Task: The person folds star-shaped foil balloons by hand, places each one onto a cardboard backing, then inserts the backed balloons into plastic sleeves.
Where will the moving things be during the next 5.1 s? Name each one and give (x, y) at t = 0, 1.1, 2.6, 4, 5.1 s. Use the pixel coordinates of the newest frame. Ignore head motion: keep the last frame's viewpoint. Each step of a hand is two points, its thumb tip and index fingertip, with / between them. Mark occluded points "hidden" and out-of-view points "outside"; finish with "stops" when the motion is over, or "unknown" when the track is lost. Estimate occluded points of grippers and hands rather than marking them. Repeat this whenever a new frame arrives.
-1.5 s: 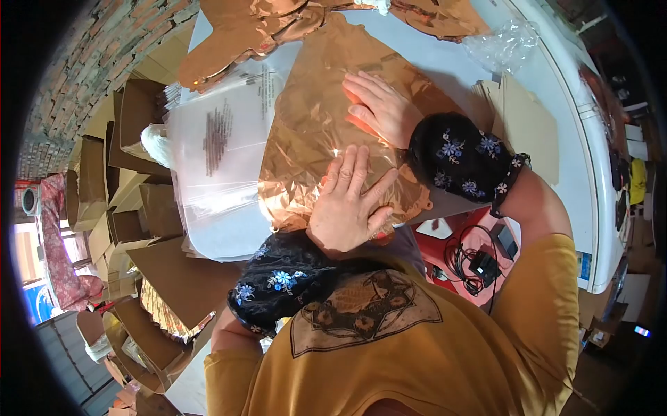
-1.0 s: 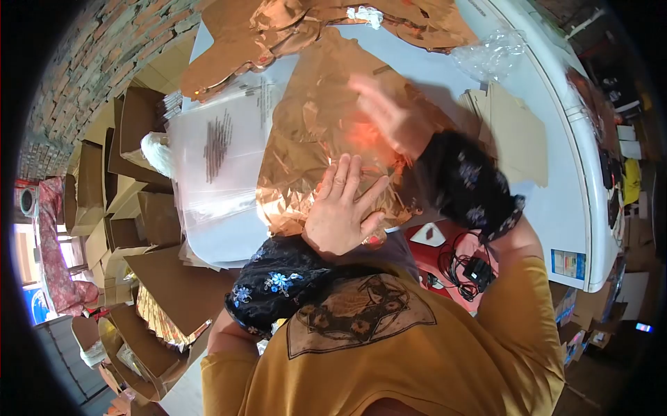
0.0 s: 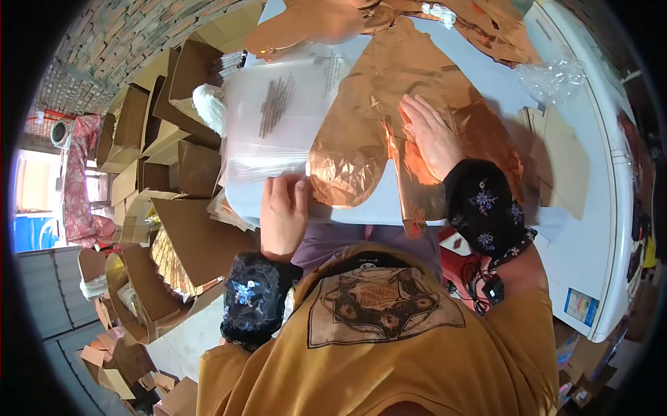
copper foil star balloon: (406, 116) (441, 119) (441, 126) (442, 123) (442, 118)
left hand: (305, 183)/(298, 179) (422, 162)/(416, 161) (405, 126)/(400, 95) (410, 128)/(410, 98) (410, 90)/(395, 61)
right hand: (413, 128)/(406, 105) (413, 135)/(412, 101) (412, 127)/(410, 90) (422, 177)/(427, 138) (424, 182)/(432, 144)

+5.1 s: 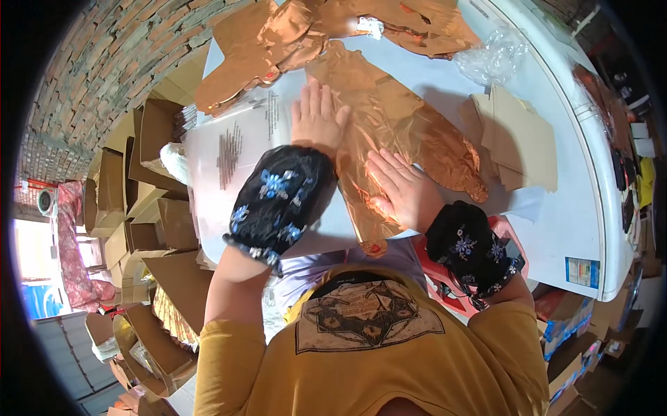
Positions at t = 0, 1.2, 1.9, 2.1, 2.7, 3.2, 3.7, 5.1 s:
copper foil star balloon: (381, 133) (375, 141) (361, 148) (358, 148) (359, 143) (354, 139) (354, 138) (348, 130)
left hand: (347, 114)/(328, 88) (368, 171)/(363, 146) (345, 148)/(345, 124) (350, 152)/(348, 120) (343, 160)/(352, 132) (348, 163)/(355, 134) (361, 168)/(360, 141) unknown
right hand: (376, 200)/(374, 163) (452, 183)/(457, 171) (381, 226)/(372, 209) (375, 235)/(372, 215) (370, 205)/(370, 162) (368, 204)/(368, 160) (370, 203)/(368, 159) (342, 99)/(348, 69)

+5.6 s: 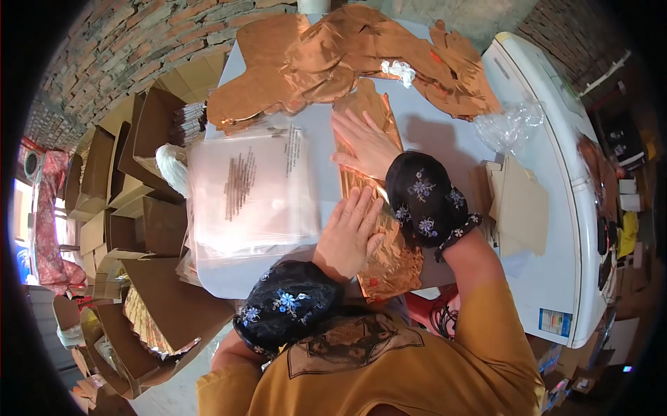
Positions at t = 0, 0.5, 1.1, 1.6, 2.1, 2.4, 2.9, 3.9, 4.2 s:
copper foil star balloon: (373, 185) (377, 183) (388, 208) (388, 208) (388, 208) (388, 208) (388, 208) (388, 208) (385, 228)
beige cardboard backing card: (523, 206) (523, 206) (523, 206) (523, 206) (524, 206) (404, 186) (378, 170) (376, 173) (370, 170)
right hand: (333, 159)/(335, 120) (360, 149)/(373, 108) (415, 237)/(409, 199) (490, 228)/(513, 199) (503, 228)/(509, 214) (384, 223)/(387, 207) (370, 187)/(355, 172) (365, 184)/(348, 167) (359, 183)/(341, 168)

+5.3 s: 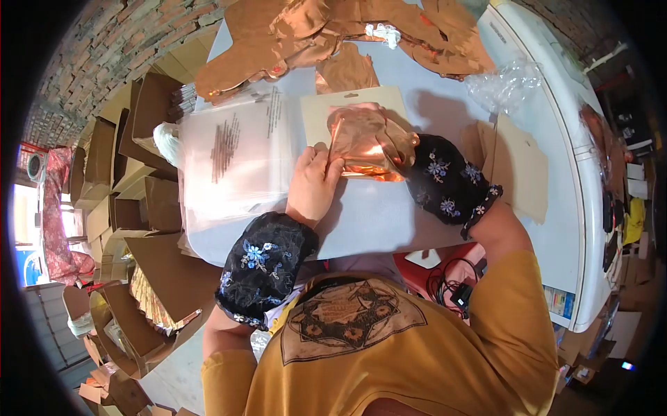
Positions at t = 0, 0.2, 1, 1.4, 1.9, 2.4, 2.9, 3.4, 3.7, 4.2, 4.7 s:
copper foil star balloon: (363, 133) (361, 125) (356, 118) (362, 170) (370, 179) (360, 123) (355, 116) (354, 117) (351, 117) stops
left hand: (337, 162)/(331, 162) (335, 151)/(326, 156) (341, 147)/(324, 151) (343, 184)/(339, 175) (337, 199)/(347, 187) (338, 149)/(329, 147) (335, 153)/(329, 139) (330, 154)/(332, 146) (371, 195)/(360, 156) (373, 197)/(347, 154) unknown
right hand: (358, 128)/(344, 115) (375, 103)/(359, 102) (364, 100)/(362, 88) (371, 98)/(362, 83) (348, 129)/(346, 106) (372, 93)/(356, 89) (381, 80)/(359, 80) (361, 190)/(359, 145) (363, 191)/(362, 146) (379, 180)/(381, 140) (402, 123)/(415, 111)

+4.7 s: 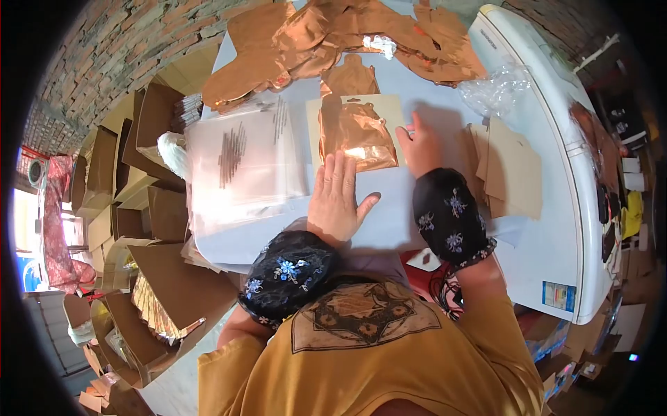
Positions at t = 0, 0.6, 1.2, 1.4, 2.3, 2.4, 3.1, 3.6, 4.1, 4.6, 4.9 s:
copper foil star balloon: (353, 120) (356, 117) (351, 90) (351, 90) (355, 87) (355, 86) (356, 94) (363, 87) (367, 147) (367, 154) (369, 153)
beige cardboard backing card: (357, 132) (435, 84) (353, 147) (355, 143) (362, 157) stops
right hand: (400, 129)/(412, 118) (470, 102)/(469, 106) (353, 154)/(350, 129) (350, 155)/(345, 131) (347, 156)/(343, 130) (347, 156)/(343, 129) (349, 169)/(345, 142) (351, 172)/(347, 144) (363, 163)/(363, 140) (368, 157)/(367, 140) (357, 178)/(361, 156)

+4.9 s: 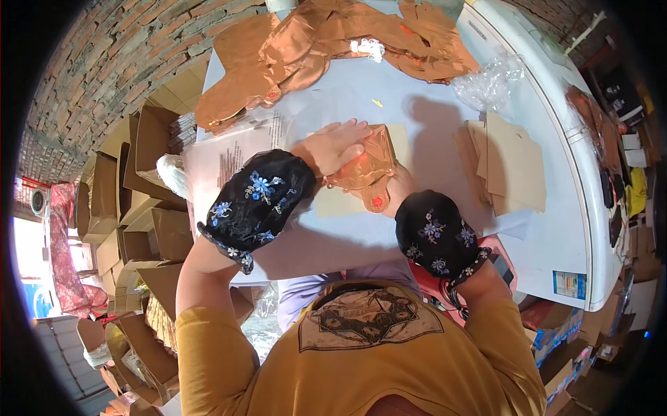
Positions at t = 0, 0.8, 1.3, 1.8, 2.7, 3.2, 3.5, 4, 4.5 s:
copper foil star balloon: (365, 162) (360, 167) (350, 160) (344, 101) (345, 98) (345, 95) (360, 102) (355, 154) (361, 156)
left hand: (359, 150)/(366, 132) (360, 170)/(371, 141) (328, 138)/(348, 113) (314, 106)/(309, 95) (314, 108)/(322, 96) (331, 91)/(332, 81) (340, 115)/(343, 113) (341, 182)/(350, 161) (359, 157)/(359, 138)
right hand: (355, 189)/(357, 166) (394, 162)/(388, 141) (400, 162)/(391, 141) (381, 168)/(378, 146) (377, 165)/(375, 142) (377, 165)/(375, 142) (377, 166)/(376, 144) (380, 168)/(383, 152) (379, 168)/(385, 154)

